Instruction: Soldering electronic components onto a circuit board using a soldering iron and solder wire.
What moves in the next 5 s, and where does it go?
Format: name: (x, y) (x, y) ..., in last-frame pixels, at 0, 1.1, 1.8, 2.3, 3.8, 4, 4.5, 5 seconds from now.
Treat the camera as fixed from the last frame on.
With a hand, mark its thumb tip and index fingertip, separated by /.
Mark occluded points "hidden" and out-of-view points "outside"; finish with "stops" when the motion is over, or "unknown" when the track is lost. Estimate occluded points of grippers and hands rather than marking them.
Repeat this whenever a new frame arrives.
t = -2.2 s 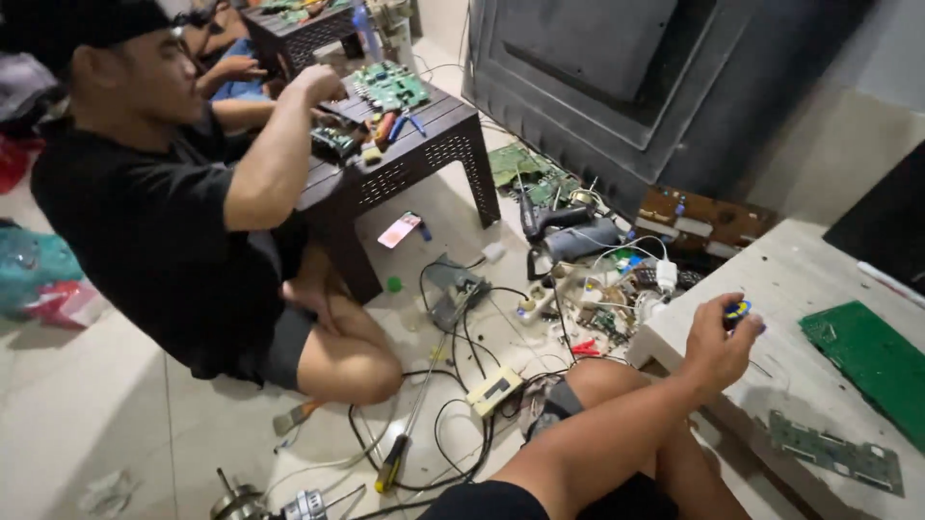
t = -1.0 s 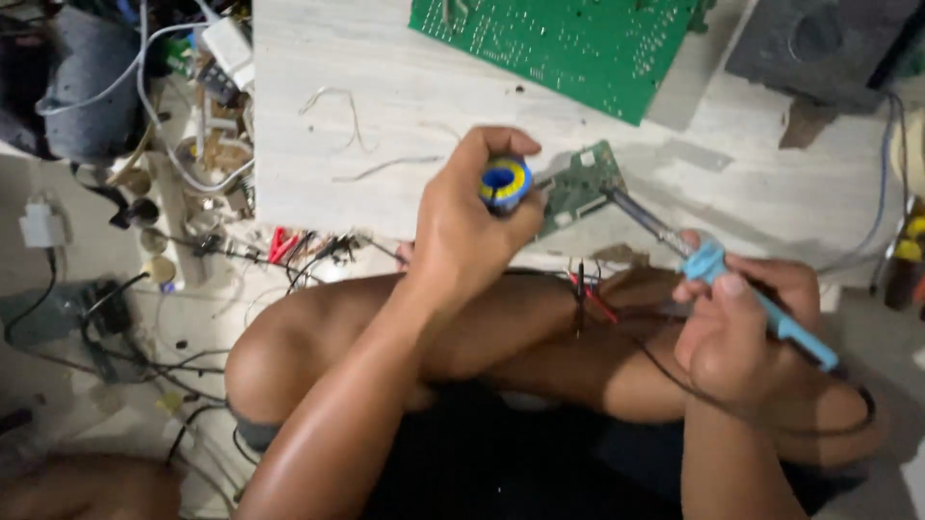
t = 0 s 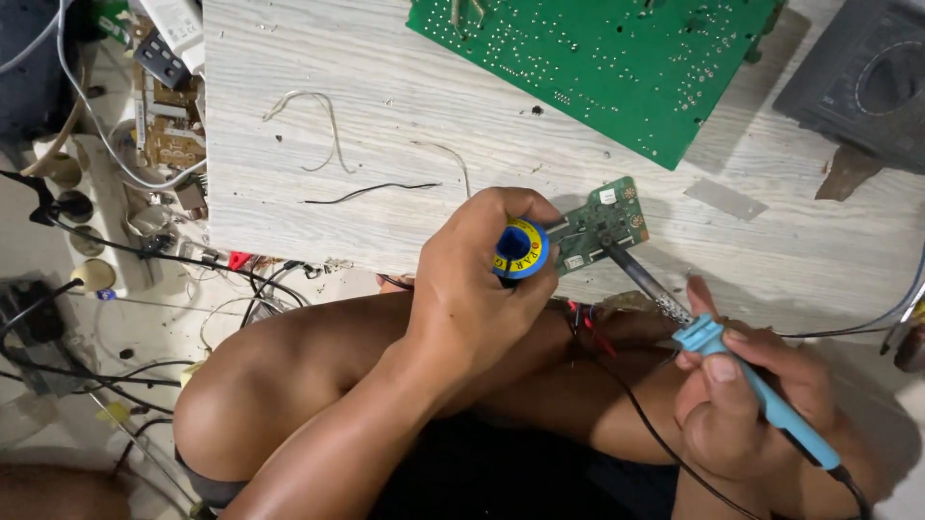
blue and yellow solder spool: (520, 250) (526, 250) (521, 243) (521, 241) (446, 172) (429, 150) (410, 143) (410, 143)
light blue soldering iron: (707, 339) (694, 336) (692, 333) (692, 331) (684, 335) (684, 336) (692, 330) (691, 328)
small narrow green circuit board: (584, 233) (584, 233) (584, 233) (584, 233) (584, 233) (584, 233) (567, 237) (565, 236)
left hand: (545, 255)/(545, 218) (540, 263)/(546, 221) (539, 261)/(539, 214) (539, 254)/(540, 213) (457, 206)/(448, 133) (432, 177)/(435, 112) (557, 285)/(531, 211) (541, 281)/(525, 226)
right hand: (730, 356)/(736, 346) (716, 354)/(723, 343) (711, 352)/(723, 341) (714, 352)/(722, 339) (706, 353)/(710, 347) (704, 352)/(710, 347) (713, 349)/(722, 339) (711, 346)/(722, 336)

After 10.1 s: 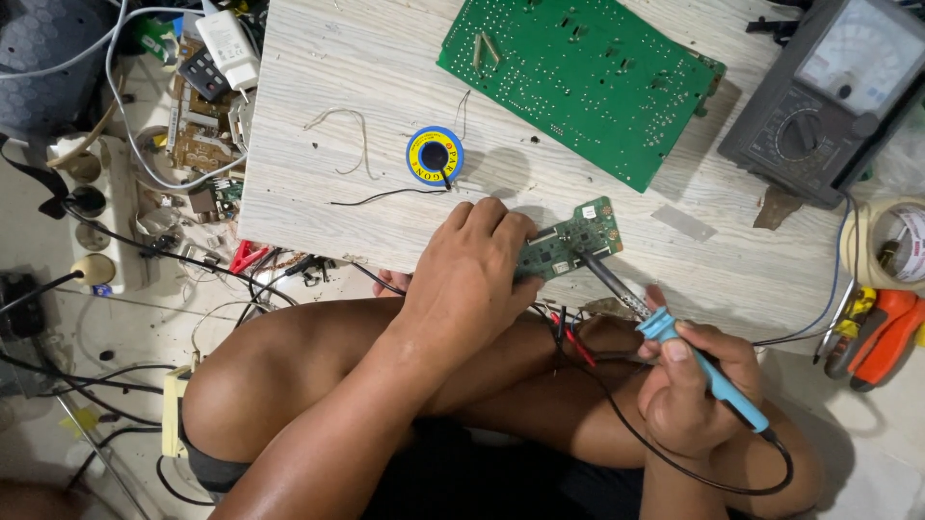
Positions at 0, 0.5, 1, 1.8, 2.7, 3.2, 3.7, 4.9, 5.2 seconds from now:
light blue soldering iron: (659, 328) (656, 328) (659, 328) (661, 327) (663, 327) (694, 344) (680, 342) (709, 308) (701, 312)
left hand: (534, 282)/(524, 234) (536, 283)/(525, 234) (534, 282)/(525, 232) (535, 282)/(526, 234) (533, 281)/(525, 235) (535, 282)/(526, 233) (377, 213)/(362, 203) (550, 273)/(627, 240) (520, 258)/(568, 199)
right hand: (677, 344)/(686, 338) (678, 344)/(684, 334) (680, 344)/(685, 336) (682, 342)/(686, 336) (684, 342)/(688, 339) (721, 368)/(719, 350) (703, 349)/(707, 355) (742, 313)/(717, 342) (738, 323)/(714, 327)

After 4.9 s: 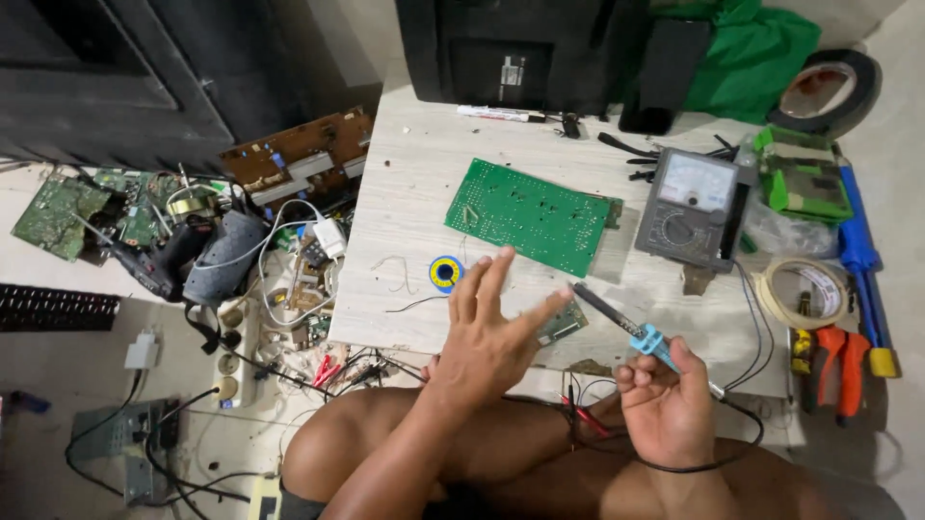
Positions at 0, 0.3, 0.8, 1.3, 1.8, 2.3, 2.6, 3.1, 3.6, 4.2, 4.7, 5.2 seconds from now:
light blue soldering iron: (650, 342) (644, 345) (626, 349) (612, 353) (605, 357) (592, 362) (653, 379) (655, 353) (640, 346) (631, 346) stops
left hand: (521, 320)/(550, 285) (500, 313)/(508, 265) (484, 322)/(496, 281) (489, 329)/(514, 287) (488, 325)/(513, 290) (472, 320)/(497, 285) (463, 282)/(447, 281) (534, 351)/(519, 309) (531, 343)/(534, 304) (535, 345)/(526, 301) stops
right hand: (676, 343)/(663, 365) (672, 348)/(657, 355) (643, 369)/(646, 351) (620, 380)/(630, 356) (609, 389)/(619, 368) (593, 391)/(600, 378) (647, 397)/(666, 384) (664, 360)/(675, 356) (652, 351)/(657, 346) (644, 349)/(649, 346) (639, 351)/(644, 346) (637, 352)/(643, 347)

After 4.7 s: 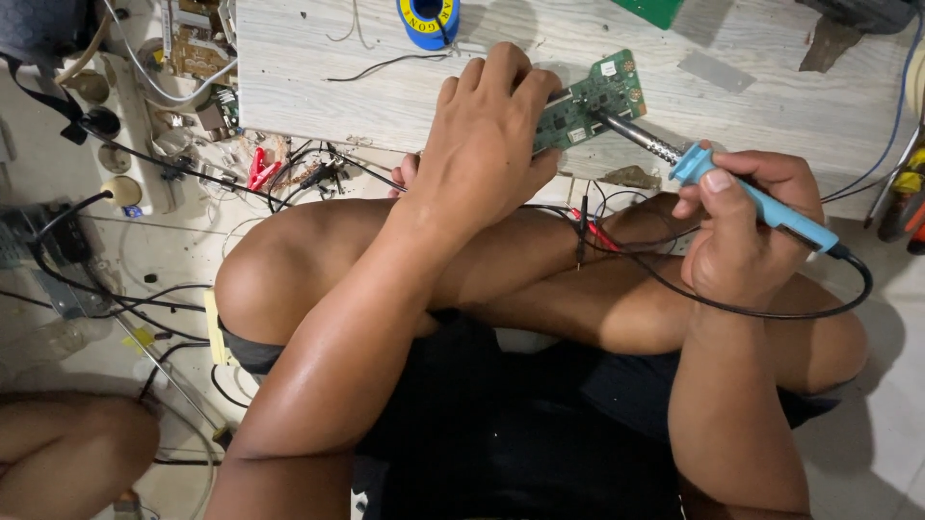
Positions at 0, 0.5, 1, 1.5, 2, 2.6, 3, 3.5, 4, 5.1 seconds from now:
left hand: (552, 156)/(551, 87) (552, 156)/(550, 87) (553, 157)/(549, 87) (553, 156)/(550, 87) (552, 157)/(550, 88) (553, 159)/(551, 97) (549, 171)/(545, 99) (524, 176)/(532, 98) stops

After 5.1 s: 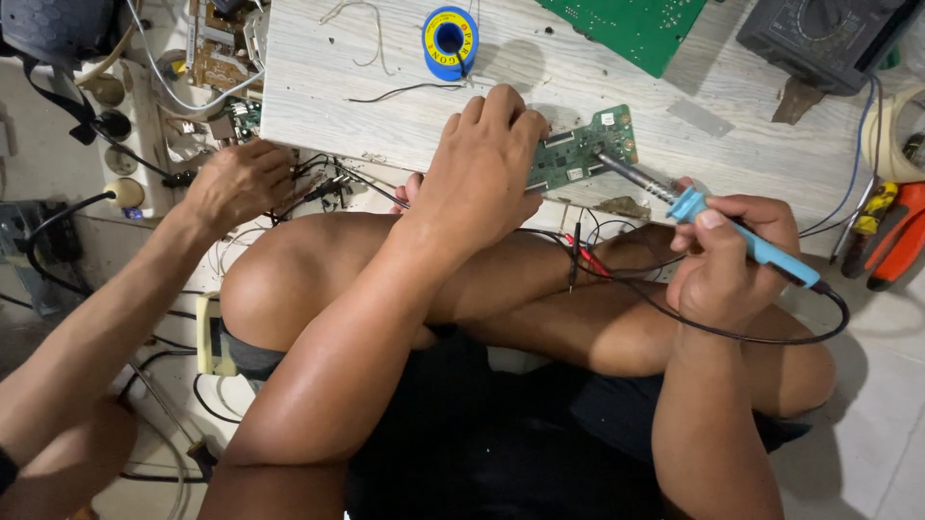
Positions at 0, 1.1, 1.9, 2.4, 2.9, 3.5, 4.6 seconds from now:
light blue soldering iron: (691, 207) (689, 203) (694, 202) (791, 223) (828, 218) (837, 255) (882, 390)
small narrow green circuit board: (569, 153) (569, 152) (569, 153) (572, 149) (584, 144) (645, 228) (673, 296)
left hand: (526, 198)/(534, 132) (527, 198)/(534, 130) (530, 200)/(534, 126) (506, 186)/(534, 129) (535, 195)/(559, 118) (572, 227)/(615, 198) (586, 258)/(621, 204)
right hand: (711, 215)/(716, 212) (710, 211)/(718, 207) (714, 211)/(721, 209) (814, 253)/(825, 239) (839, 244)/(857, 225) (747, 263)/(808, 258) (780, 371)/(847, 398)

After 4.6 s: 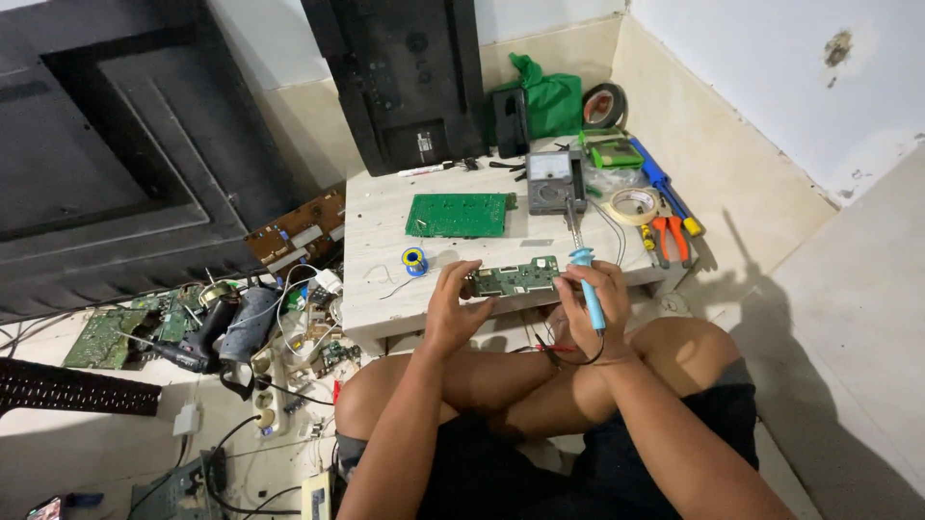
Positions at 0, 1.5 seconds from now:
left hand: (493, 299)/(478, 261) (497, 268)/(480, 247)

